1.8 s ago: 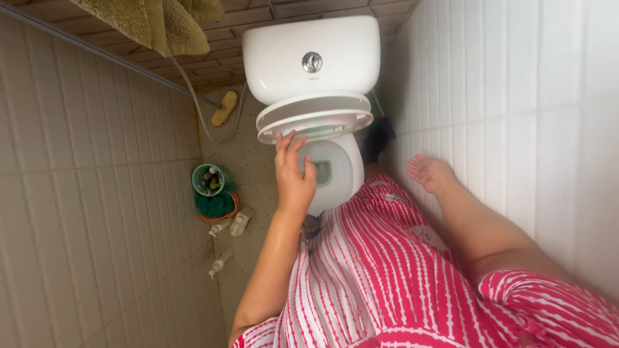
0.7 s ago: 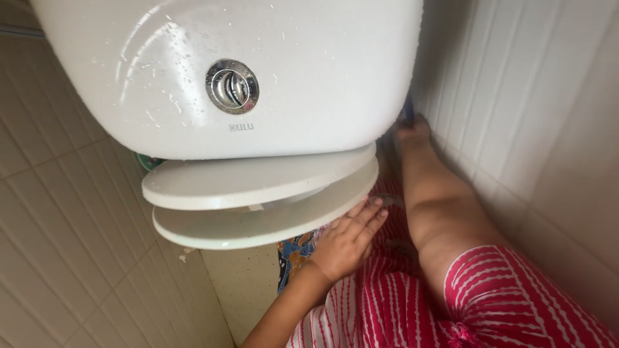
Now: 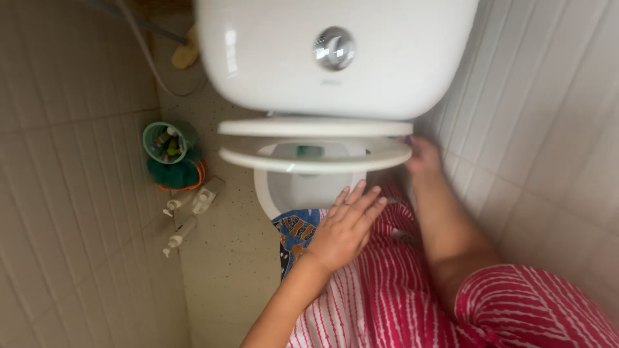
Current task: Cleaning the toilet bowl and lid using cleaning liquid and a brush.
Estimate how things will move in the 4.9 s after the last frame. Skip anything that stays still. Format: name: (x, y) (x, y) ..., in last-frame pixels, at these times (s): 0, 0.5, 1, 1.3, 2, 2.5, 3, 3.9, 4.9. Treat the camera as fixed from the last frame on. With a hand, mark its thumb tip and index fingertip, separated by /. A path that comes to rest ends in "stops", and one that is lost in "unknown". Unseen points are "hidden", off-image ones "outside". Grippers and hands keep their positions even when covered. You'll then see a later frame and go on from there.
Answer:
toilet brush with purple grip: (413, 146) (444, 175) (388, 225) (311, 212) (308, 152) (275, 130) (285, 124) (259, 115) (273, 123)
left hand: (366, 224)/(382, 200) (326, 268)/(332, 237) (311, 294)/(315, 288) (297, 309)/(297, 287) (234, 259)/(245, 262) (206, 219)/(213, 209) outside outside (76, 19)/outside
right hand: (412, 140)/(405, 135) (460, 237)/(448, 210) (385, 255)/(377, 258) (335, 240)/(334, 241) (318, 181)/(319, 176) (287, 165)/(288, 161) (291, 158)/(292, 152) (253, 154)/(256, 152) (270, 162)/(276, 157)

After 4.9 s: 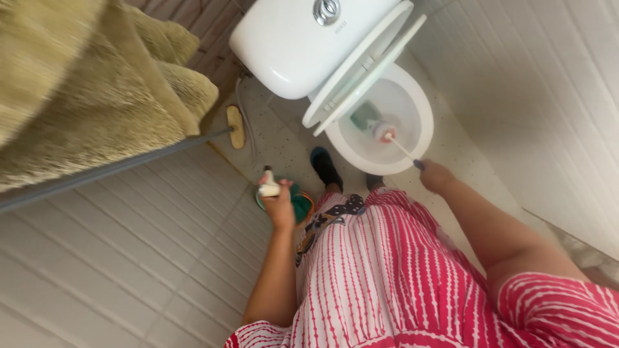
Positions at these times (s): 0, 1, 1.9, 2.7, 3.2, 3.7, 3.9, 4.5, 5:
toilet brush with purple grip: (399, 146) (376, 136) (403, 116) (383, 147) (393, 161) (408, 135) (405, 144) (400, 155) (406, 160)
cream bidet sprayer with hose: (270, 186) (336, 195) (336, 189) (346, 192) (365, 187) (397, 168) (406, 173) (433, 194) (438, 208)
left hand: (283, 181)/(268, 175) (348, 193)/(323, 185) (350, 189)/(325, 178) (340, 189)/(331, 184) (362, 186)/(359, 176) (399, 168)/(388, 162) (404, 175)/(394, 177) (417, 206)/(410, 185) (436, 222)/(430, 214)
right hand: (422, 171)/(421, 165) (393, 164)/(390, 160) (401, 141)/(401, 139) (409, 173)/(399, 161) (409, 185)/(407, 184) (410, 173)/(408, 172) (414, 180)/(411, 178) (431, 206)/(426, 196) (436, 220)/(431, 209)

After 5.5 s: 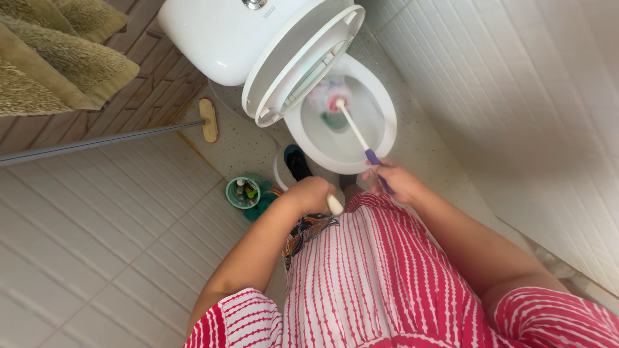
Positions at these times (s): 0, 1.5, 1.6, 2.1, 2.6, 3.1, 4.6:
toilet brush with purple grip: (351, 124) (357, 129) (351, 133) (362, 125) (349, 133) (358, 140) (344, 120)
cream bidet sprayer with hose: (333, 204) (330, 161) (340, 160) (355, 165) (363, 181) (349, 172) (336, 173)
left hand: (330, 214)/(330, 200) (326, 171)/(328, 154) (337, 169)/(335, 153) (343, 179)/(349, 153) (360, 196)/(362, 185) (345, 174)/(337, 170) (335, 181)/(347, 155)
right hand: (373, 166)/(367, 165) (363, 163)/(361, 164) (356, 162)/(352, 169) (364, 156)/(363, 164) (375, 172)/(369, 182) (371, 165)/(366, 177) (350, 174)/(347, 163)

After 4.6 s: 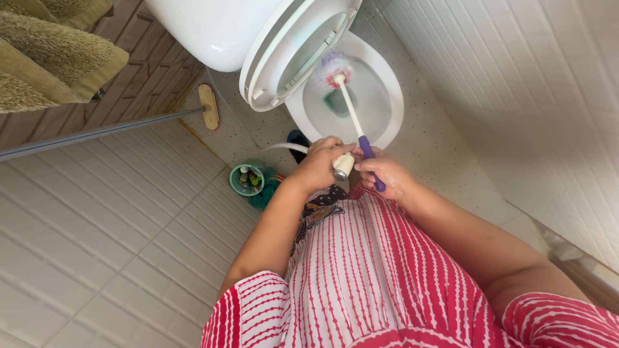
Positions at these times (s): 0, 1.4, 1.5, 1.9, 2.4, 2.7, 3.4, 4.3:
toilet brush with purple grip: (350, 108) (351, 110) (338, 116) (346, 122) (341, 117) (338, 111) (327, 115) (366, 112)
cream bidet sprayer with hose: (342, 164) (359, 170) (362, 178) (375, 180) (367, 178) (376, 169) (355, 175) (330, 155)
left hand: (341, 172)/(353, 146) (329, 178)/(338, 161) (341, 191)/(347, 178) (359, 190)/(366, 185) (377, 175)/(366, 192) (374, 184)/(368, 183) (375, 176)/(366, 184) (338, 164)/(328, 150)
right hand: (357, 165)/(353, 153) (372, 187)/(370, 174) (378, 196)/(374, 180) (389, 198)/(382, 180) (386, 190)/(377, 171) (387, 183)/(381, 166) (374, 173)/(375, 163) (383, 166)/(392, 138)

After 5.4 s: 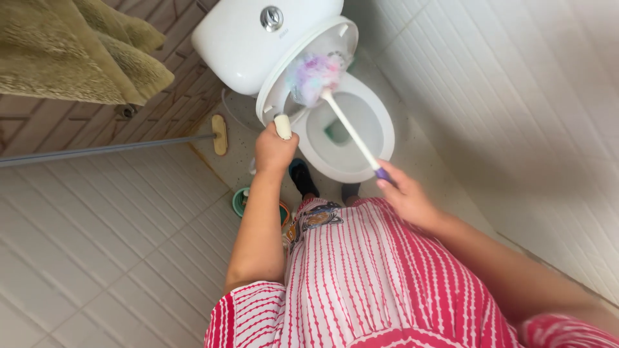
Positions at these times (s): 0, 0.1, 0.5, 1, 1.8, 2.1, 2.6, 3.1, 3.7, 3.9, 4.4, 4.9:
toilet brush with purple grip: (343, 120) (343, 122) (336, 124) (347, 108) (381, 170) (381, 155) (356, 147) (352, 165) (368, 164) (371, 166) (349, 154) (358, 155)
cream bidet sprayer with hose: (282, 127) (285, 128) (283, 128) (289, 122) (349, 177) (352, 179) (335, 182) (346, 190) (342, 197) (341, 195) (339, 187) (343, 186)
left hand: (292, 133)/(284, 130) (294, 134)/(285, 131) (294, 133)/(284, 130) (299, 130)/(288, 127) (352, 187)/(343, 179) (353, 188)/(345, 182) (340, 190)/(333, 186) (349, 198)/(343, 193) (343, 205)/(336, 199) (343, 202)/(336, 197) (343, 194)/(335, 191) (345, 194)/(338, 191)
right hand: (383, 186)/(381, 163) (370, 179)/(369, 158) (362, 173)/(363, 148) (365, 163)/(365, 134) (403, 201)/(398, 190) (386, 177)/(383, 173) (366, 165)/(363, 159) (368, 182)/(366, 176) (400, 176)/(393, 169) (394, 180)/(392, 175) (364, 171)/(364, 170) (379, 180)/(374, 165)

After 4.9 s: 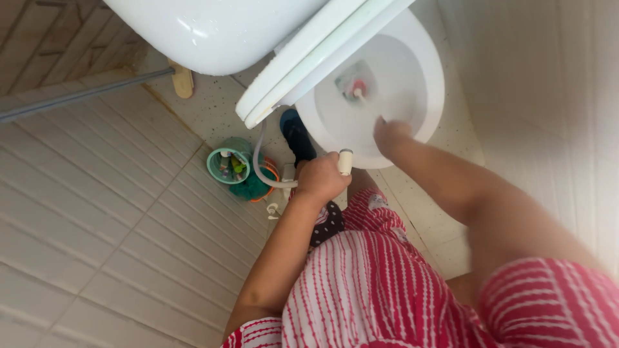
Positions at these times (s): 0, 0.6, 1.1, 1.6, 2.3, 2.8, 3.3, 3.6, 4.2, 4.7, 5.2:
toilet brush with purple grip: (366, 102) (371, 112) (368, 101) (360, 91) (358, 94) (356, 105) (353, 115) (356, 116) (361, 114) (354, 101) (361, 101)
right hand: (387, 140)/(383, 117) (395, 134)/(399, 130) (391, 129)/(390, 119) (377, 117)/(378, 115) (358, 110)/(364, 112) (363, 134)/(364, 120) (371, 146)/(367, 134) (384, 144)/(374, 133) (378, 135)/(380, 132) (368, 126)/(371, 126) (381, 134)/(379, 119)

